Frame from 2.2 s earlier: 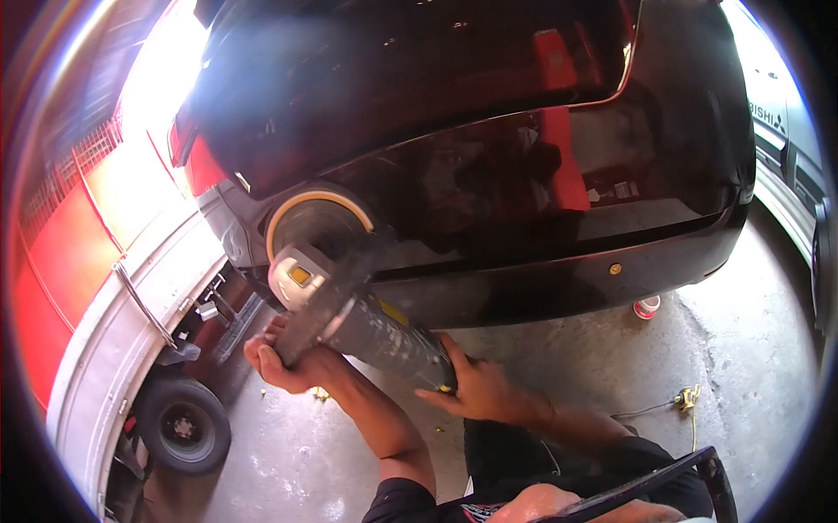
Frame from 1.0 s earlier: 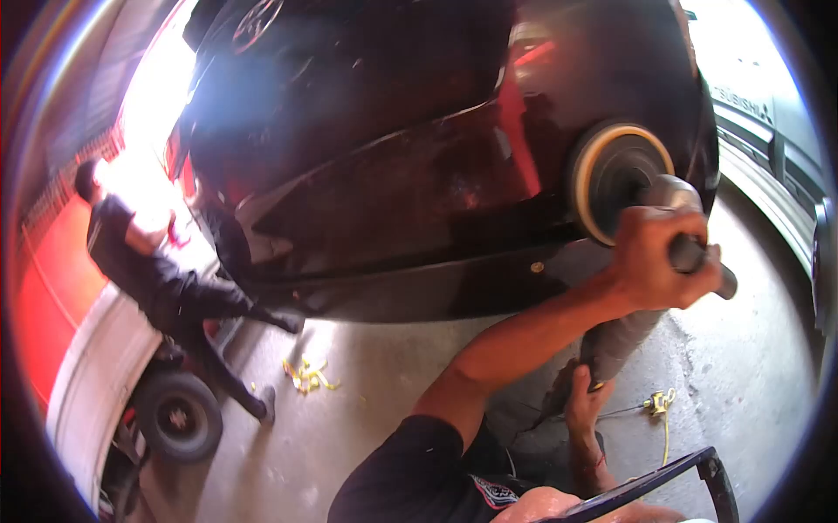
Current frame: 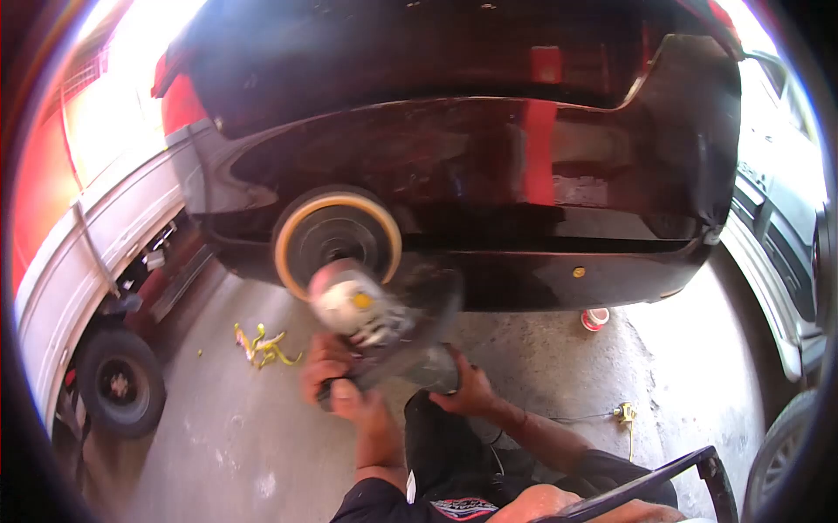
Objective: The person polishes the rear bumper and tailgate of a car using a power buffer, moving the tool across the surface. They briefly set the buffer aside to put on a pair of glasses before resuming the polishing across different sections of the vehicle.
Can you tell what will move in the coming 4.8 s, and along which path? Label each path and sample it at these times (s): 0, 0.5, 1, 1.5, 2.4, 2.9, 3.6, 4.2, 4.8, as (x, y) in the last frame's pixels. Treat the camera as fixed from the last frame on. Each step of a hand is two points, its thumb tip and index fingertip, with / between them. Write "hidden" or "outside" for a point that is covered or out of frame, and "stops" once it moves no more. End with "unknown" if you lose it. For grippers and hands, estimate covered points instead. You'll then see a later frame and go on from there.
rotary power buffer with orange-rimmed pad: (364, 314) (462, 289) (684, 274) (595, 246) (745, 261) (658, 249) (734, 255) (709, 247) (592, 268)
left hand: (340, 383)/(340, 369) (455, 375)/(439, 353) (722, 322)/(725, 311) (632, 325)/(617, 302) (777, 287)/(773, 279) (692, 298)/(674, 283) (766, 285)/(766, 280) (747, 292)/(748, 284) (640, 337)/(624, 322)
right hand: (432, 391)/(447, 342) (490, 402)/(520, 349) (587, 391)/(610, 361) (582, 378)/(603, 324) (683, 363)/(686, 355) (626, 376)/(642, 332) (666, 368)/(671, 354) (641, 374)/(646, 360) (594, 391)/(605, 351)

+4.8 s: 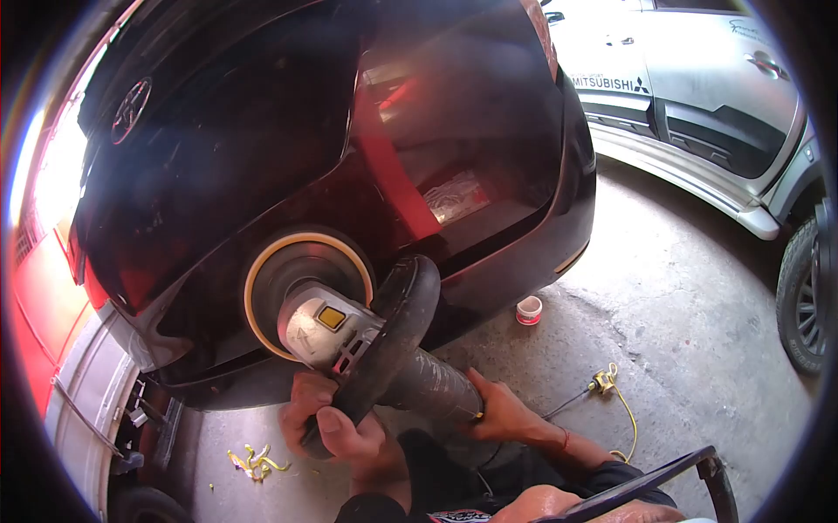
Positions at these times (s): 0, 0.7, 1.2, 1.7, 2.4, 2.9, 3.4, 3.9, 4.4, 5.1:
rotary power buffer with orange-rimmed pad: (340, 335) (570, 193) (356, 296) (405, 262) (554, 190) (493, 198) (507, 206) (517, 209) (326, 318) (595, 164)
left hand: (326, 412)/(326, 396) (640, 204)/(626, 210) (333, 372)/(337, 365) (399, 341)/(382, 324) (609, 221)/(599, 217) (528, 255)/(514, 245) (540, 241)/(526, 236) (560, 244)/(547, 238) (298, 409)/(302, 393) (647, 182)/(638, 181)
right hand: (459, 426)/(460, 380) (558, 364)/(559, 359) (447, 405)/(452, 358) (484, 387)/(493, 337) (555, 356)/(560, 345) (519, 365)/(523, 347) (539, 371)/(543, 357) (533, 372)/(535, 356) (446, 401)/(448, 349) (576, 324)/(577, 301)

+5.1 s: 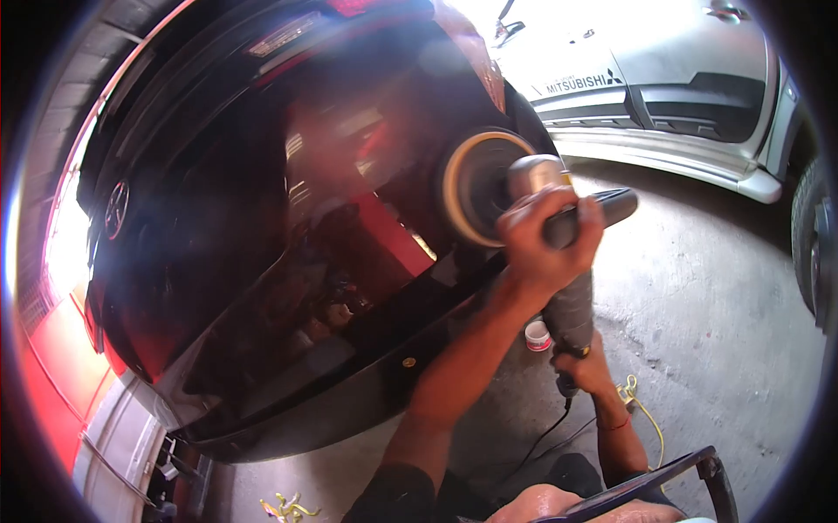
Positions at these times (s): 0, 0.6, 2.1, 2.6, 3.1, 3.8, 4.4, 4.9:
rotary power buffer with orange-rimmed pad: (540, 190) (478, 229) (329, 392) (364, 399) (360, 366) (270, 449) (395, 335) (267, 419)
left hand: (588, 203)/(578, 204) (511, 269)/(498, 268) (265, 436)/(258, 418) (322, 444)/(319, 431) (316, 406)/(304, 394) (211, 487)/(205, 476) (323, 369)/(313, 362) (174, 443)/(167, 422)
right hand: (556, 362)/(557, 336) (530, 395)/(530, 368) (306, 487)/(306, 484) (341, 473)/(350, 458) (354, 483)/(373, 455) outside/(307, 509) (366, 499)/(381, 473) outside/(307, 508)

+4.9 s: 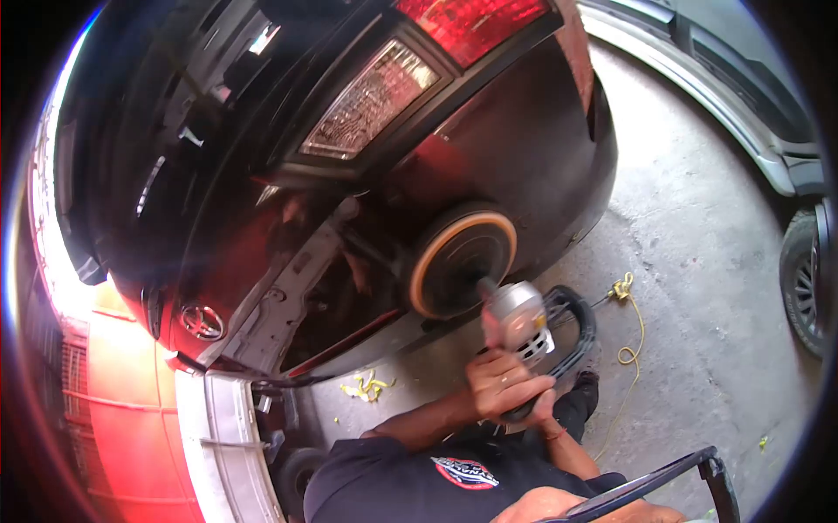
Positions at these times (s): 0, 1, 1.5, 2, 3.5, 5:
rotary power buffer with orange-rimmed pad: (515, 320) (662, 115) (618, 197) (590, 247) (652, 204) (616, 221)
left hand: (537, 389)/(546, 378) (739, 140)/(742, 123) (703, 247)/(714, 220) (665, 311)/(680, 282) (707, 232)/(709, 228) (698, 261)/(701, 248)
right hand: (504, 401)/(503, 380) (666, 269)/(664, 258) (638, 315)/(634, 293) (612, 353)/(610, 321) (599, 329)/(601, 313) (629, 317)/(628, 292)

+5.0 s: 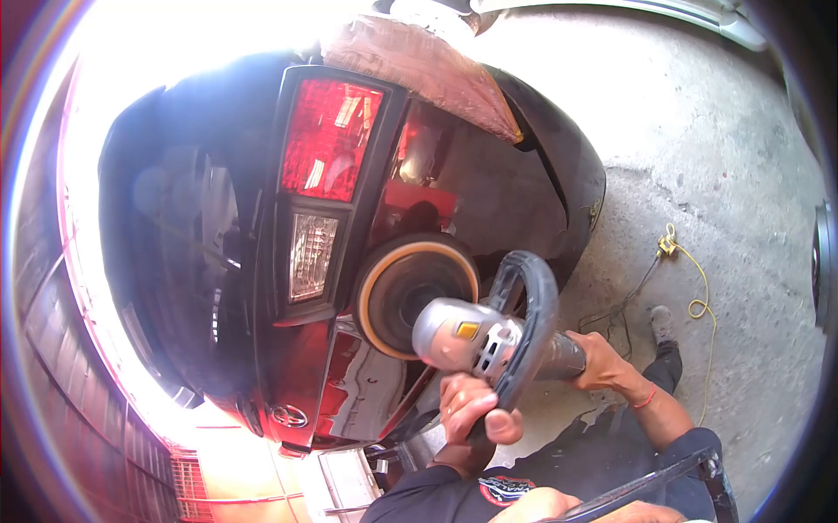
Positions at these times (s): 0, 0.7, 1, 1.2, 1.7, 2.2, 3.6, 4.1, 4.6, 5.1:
rotary power buffer with orange-rimmed pad: (469, 340) (534, 162) (471, 309) (459, 335) (537, 146) (479, 327) (502, 349) (570, 247) (592, 193) (560, 309)
left hand: (509, 389)/(494, 387) (586, 202)/(576, 181) (503, 385)/(486, 369) (476, 416)/(470, 392) (600, 172)/(593, 152) (521, 396)/(507, 380) (553, 389)/(548, 378) (632, 262)/(632, 248) (655, 206)/(654, 194) (584, 359)/(586, 347)
right hand: (564, 374)/(561, 349) (605, 300)/(597, 268) (589, 350)/(584, 325) (585, 365)/(581, 338) (607, 294)/(598, 264) (555, 386)/(554, 362) (549, 415)/(544, 386) (581, 356)/(577, 331) (593, 292)/(591, 278) (575, 378)/(577, 366)

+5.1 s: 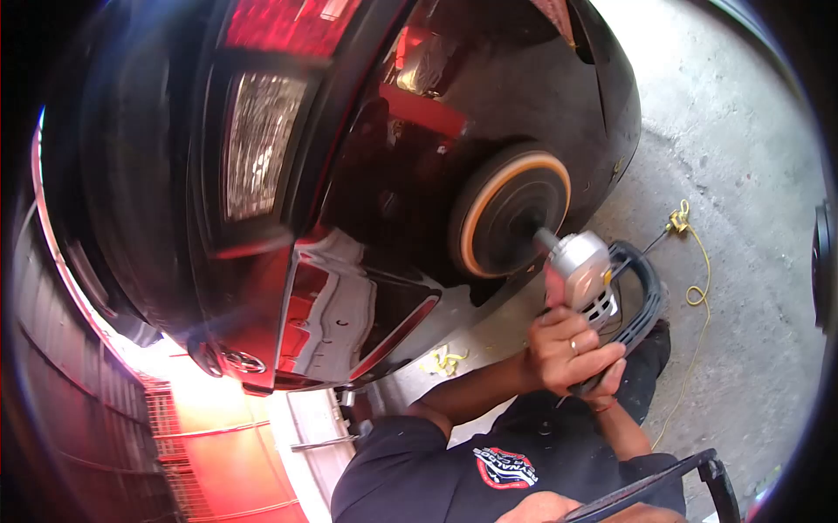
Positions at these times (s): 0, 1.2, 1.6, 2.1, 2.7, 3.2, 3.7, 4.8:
rotary power buffer with orange-rimmed pad: (577, 275) (533, 349) (527, 344) (463, 355) (503, 340) (532, 332) (514, 302) (438, 366)
left hand: (608, 358)/(617, 346) (518, 452)/(515, 454) (505, 465)/(496, 467) (407, 502)/(382, 502) (448, 498)/(428, 497) (495, 491)/(479, 491) (493, 512)/(464, 515) (444, 512)/(417, 503)
right hand: (574, 354)/(578, 338) (540, 401)/(543, 382) (555, 418)/(557, 397) (556, 424)/(567, 398) (596, 406)/(604, 370) (621, 400)/(630, 362) (642, 376)/(647, 331) (624, 382)/(620, 336)

